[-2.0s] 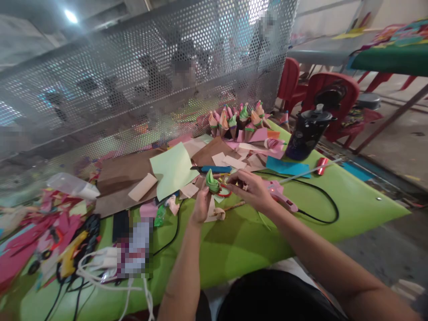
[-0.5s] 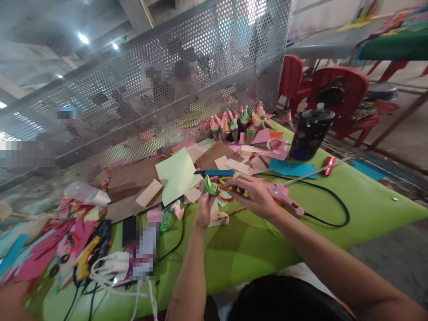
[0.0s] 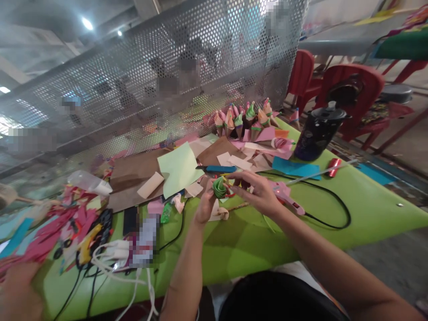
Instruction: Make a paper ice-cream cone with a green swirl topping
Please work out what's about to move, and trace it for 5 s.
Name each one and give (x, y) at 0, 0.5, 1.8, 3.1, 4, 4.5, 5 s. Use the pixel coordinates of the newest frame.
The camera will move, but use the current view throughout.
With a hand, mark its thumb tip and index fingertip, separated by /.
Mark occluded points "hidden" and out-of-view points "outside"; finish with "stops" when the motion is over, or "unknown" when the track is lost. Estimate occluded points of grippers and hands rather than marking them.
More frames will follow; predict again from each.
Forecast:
paper ice-cream cone with green swirl: (219, 187) (227, 190) (227, 188) (230, 194) (235, 204) (236, 208) (238, 210)
pink hot glue gun: (283, 193) (283, 193) (283, 193) (273, 190) (284, 188) (281, 197) (277, 206)
left hand: (215, 187)/(222, 188) (223, 192)/(228, 188) (234, 196)/(229, 182) (229, 199)/(230, 192) (237, 211)/(235, 202) (238, 216)/(237, 206) (238, 216)/(235, 211)
right hand: (232, 187)/(226, 182) (231, 187)/(225, 180) (237, 179)/(232, 179) (289, 207)/(285, 196) (285, 206)/(278, 197) unknown

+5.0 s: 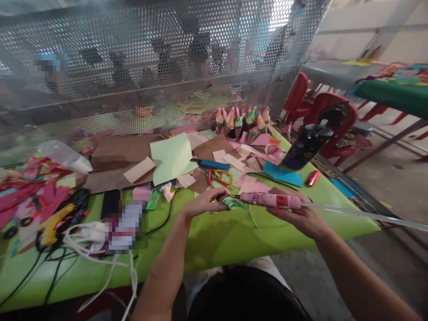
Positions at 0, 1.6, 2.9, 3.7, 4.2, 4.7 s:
pink hot glue gun: (270, 201) (272, 203) (272, 187) (268, 199) hidden hidden
left hand: (230, 208)/(225, 204) (233, 211)/(224, 205) (232, 210)/(227, 204) (233, 202)/(231, 194) (234, 201)/(235, 195) (235, 199)/(234, 196)
right hand: (265, 207)/(269, 209) (269, 207)/(271, 210) (267, 195)/(271, 203) (251, 204)/(248, 189) (244, 192)/(240, 194) (245, 188)/(242, 194)

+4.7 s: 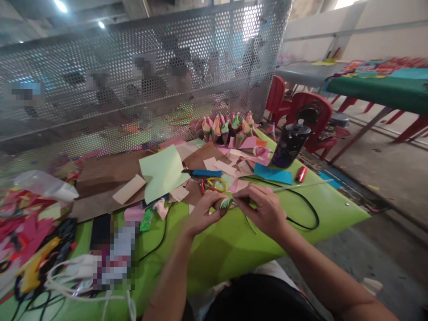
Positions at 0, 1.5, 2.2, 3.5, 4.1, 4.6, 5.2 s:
paper ice-cream cone with green swirl: (224, 204) (214, 192) (211, 185) (197, 181) (208, 184) stops
right hand: (237, 197)/(234, 203) (227, 190)/(224, 189) (229, 189)/(225, 187) (214, 186)/(210, 184) (212, 184)/(212, 185) (214, 185)/(214, 187) (215, 184)/(216, 187)

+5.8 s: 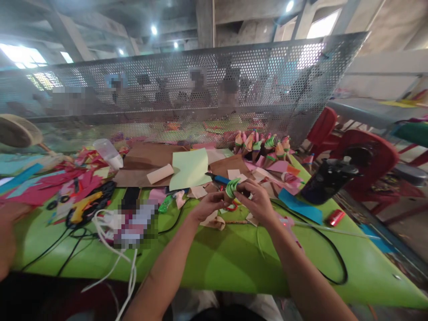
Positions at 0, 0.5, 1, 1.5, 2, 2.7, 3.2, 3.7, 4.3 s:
paper ice-cream cone with green swirl: (231, 190) (234, 191) (233, 198) (235, 201) (235, 202) (236, 203) (236, 204) (237, 205) (238, 207)
left hand: (232, 206)/(230, 204) (231, 204)/(231, 194) (234, 207)/(233, 197) (232, 207)/(232, 199) (232, 206)/(233, 200) (231, 206)/(230, 203) (232, 206)/(237, 199) (232, 207)/(236, 203) (233, 211)/(236, 207)
right hand: (233, 191)/(236, 196) (239, 188)/(241, 179) (235, 199)/(232, 189) (231, 208)/(227, 196) (231, 208)/(227, 198) (239, 202)/(229, 201) (236, 200)/(228, 198) (239, 203)/(225, 189) (236, 205)/(222, 186)

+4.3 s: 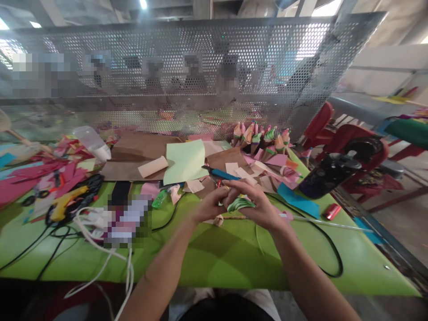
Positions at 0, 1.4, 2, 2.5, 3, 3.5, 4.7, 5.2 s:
paper ice-cream cone with green swirl: (237, 203) (233, 200) (234, 200) (234, 200) (233, 199) (235, 192) (235, 185) (223, 177)
left hand: (231, 207)/(234, 203) (227, 195)/(232, 193) (226, 194)/(232, 192) (226, 194)/(232, 193) (226, 195)/(231, 192) (234, 202)/(233, 192) (234, 199)/(232, 189) (227, 190)/(222, 188)
right hand: (235, 201)/(222, 182) (233, 195)/(228, 179) (236, 197)/(228, 180) (235, 196)/(228, 179) (234, 193)/(229, 178) (240, 193)/(233, 172) (237, 185)/(237, 171) (234, 185)/(232, 186)

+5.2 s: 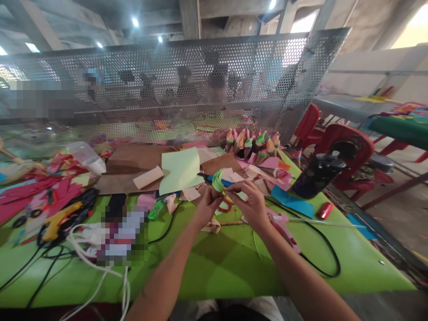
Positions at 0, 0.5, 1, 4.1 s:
left hand: (223, 196)/(218, 195) (221, 195)/(223, 188) (224, 196)/(223, 191) (214, 189)/(216, 193)
right hand: (229, 191)/(226, 193) (228, 192)/(225, 193) (230, 191)/(226, 194) (224, 197)/(216, 199)

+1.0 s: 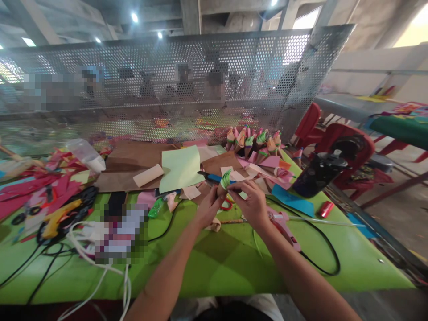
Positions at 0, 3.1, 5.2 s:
paper ice-cream cone with green swirl: (225, 183) (215, 184) (216, 185)
left hand: (224, 194)/(223, 189) (215, 188)/(217, 192) unknown
right hand: (231, 190)/(227, 192) (224, 195)/(216, 197) (223, 197)/(217, 198)

